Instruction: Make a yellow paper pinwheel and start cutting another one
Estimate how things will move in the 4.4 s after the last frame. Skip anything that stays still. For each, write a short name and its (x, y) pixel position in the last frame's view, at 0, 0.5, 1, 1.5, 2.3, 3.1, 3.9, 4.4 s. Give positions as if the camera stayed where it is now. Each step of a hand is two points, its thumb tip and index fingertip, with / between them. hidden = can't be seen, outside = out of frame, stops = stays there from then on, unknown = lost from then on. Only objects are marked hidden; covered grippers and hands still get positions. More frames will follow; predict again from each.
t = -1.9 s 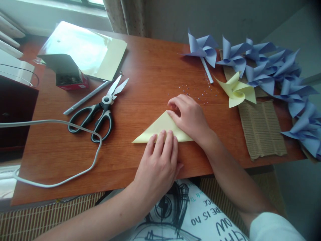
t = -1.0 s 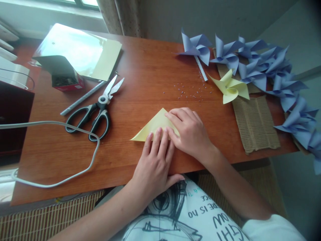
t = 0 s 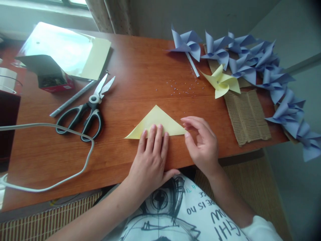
yellow folded paper sheet: (153, 123) (153, 124) (152, 125) (151, 124) (157, 125) (158, 155) (162, 155) (157, 148)
right hand: (188, 133)/(181, 119) (161, 132)/(158, 113) (163, 132)/(160, 113) (170, 127)/(167, 109) (182, 119)/(183, 105) (163, 146)/(154, 135) (166, 146)/(158, 142) (163, 146)/(153, 137)

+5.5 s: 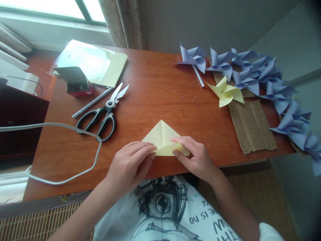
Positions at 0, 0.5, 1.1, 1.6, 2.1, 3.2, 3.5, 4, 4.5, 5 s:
yellow folded paper sheet: (162, 141) (161, 135) (160, 136) (159, 139) (166, 155) (165, 153) stops
left hand: (151, 156)/(158, 150) (167, 169)/(173, 148) (174, 171)/(171, 145) (174, 169)/(171, 145) (171, 143)/(167, 145) stops
right hand: (174, 153)/(169, 141) (171, 141)/(168, 128) (170, 126)/(170, 118) (166, 130)/(165, 133) (170, 142)/(169, 143) (167, 137)/(168, 140) stops

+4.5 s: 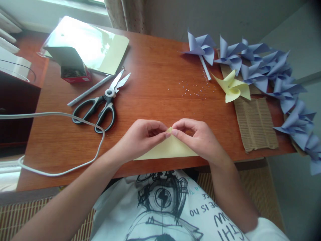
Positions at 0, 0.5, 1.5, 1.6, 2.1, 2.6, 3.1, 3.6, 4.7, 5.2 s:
yellow folded paper sheet: (168, 147) (168, 147) (163, 127) (162, 127) (162, 127) (163, 126) (162, 128) (161, 128) (160, 127) (163, 128)
left hand: (173, 138)/(170, 139) (172, 138)/(170, 139) (180, 156)/(179, 135) (180, 155)/(178, 134) (178, 156)/(176, 134) (179, 157)/(176, 134) (182, 161)/(175, 134) (185, 177)/(182, 138) (184, 171)/(176, 137) (169, 175)/(160, 139)
right hand: (172, 131)/(171, 133) (171, 131)/(171, 133) (170, 111)/(167, 114) (170, 110)/(168, 113) (169, 109)/(167, 113) (173, 108)/(169, 109) (169, 113)/(166, 116) (169, 114)/(166, 116) (178, 130)/(176, 114) (169, 130)/(168, 112)

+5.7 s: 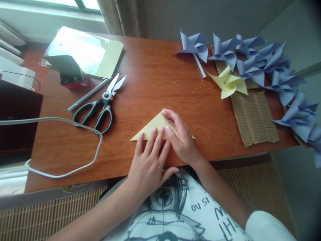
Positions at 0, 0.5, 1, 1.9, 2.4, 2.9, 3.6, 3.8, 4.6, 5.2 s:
yellow folded paper sheet: (160, 126) (163, 127) (165, 127) (173, 112) (180, 111) (177, 114) (173, 130) (174, 132) (180, 130) (178, 122)
left hand: (179, 169)/(170, 139) (150, 168)/(138, 138) (156, 166)/(151, 140) (164, 134)/(161, 115) (174, 119)/(170, 119) (176, 124)/(174, 125) (173, 126)/(175, 126) (173, 125)/(172, 123) (175, 126)/(172, 125) (172, 123)/(165, 122)
right hand: (167, 127)/(164, 110) (175, 120)/(173, 108) (186, 116)/(185, 106) (183, 120)/(187, 110) (204, 123)/(211, 113) (179, 122)/(174, 112) (177, 125)/(172, 120) (178, 124)/(174, 122) (184, 117)/(182, 117) (192, 110)/(190, 110)

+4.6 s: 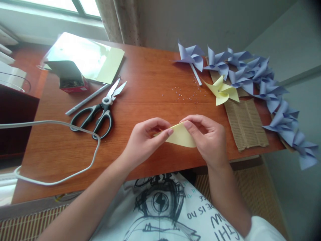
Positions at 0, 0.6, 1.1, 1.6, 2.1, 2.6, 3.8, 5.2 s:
yellow folded paper sheet: (180, 135) (178, 128) (178, 133) (176, 140) (175, 139) (174, 137) (169, 127) (140, 153)
left hand: (175, 132)/(172, 131) (173, 129)/(165, 128) (172, 132)/(171, 132) (174, 134)/(173, 136) (172, 133)/(171, 136) (171, 131)/(169, 134) (154, 130)/(152, 134) (129, 134)/(130, 134)
right hand: (184, 123)/(182, 123) (191, 117)/(189, 117) (185, 120)/(183, 120) (178, 127)/(176, 128) (175, 128)/(174, 130) (176, 127)/(175, 130) (183, 127)/(181, 133) (129, 133)/(123, 127)

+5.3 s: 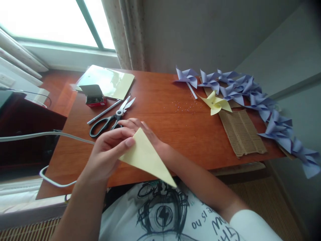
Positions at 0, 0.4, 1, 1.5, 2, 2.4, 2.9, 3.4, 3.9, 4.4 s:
yellow folded paper sheet: (144, 155) (140, 150) (154, 137) (156, 139) (168, 138) (165, 134) (159, 122) (161, 125) stops
black-handled scissors: (119, 113) (127, 116) (160, 124) (171, 119) (184, 110) (184, 111) (188, 112) (180, 126) (178, 128) (181, 129)
left hand: (136, 139)/(134, 140) (131, 138)/(131, 137) (150, 134)/(149, 132) (151, 131)/(151, 132) (165, 129)/(166, 132) (164, 123)/(162, 115) (164, 121)/(164, 122) (164, 124)/(164, 122) (165, 124)/(164, 124) (168, 126)/(165, 126)
right hand: (123, 140)/(119, 133) (132, 139)/(135, 140) (166, 139)/(169, 128) (177, 133)/(176, 123) (174, 126)/(175, 116) (172, 123)/(176, 114) (177, 124)/(181, 116) (184, 138)/(176, 132) (177, 140)/(175, 131) (178, 145)/(182, 129)

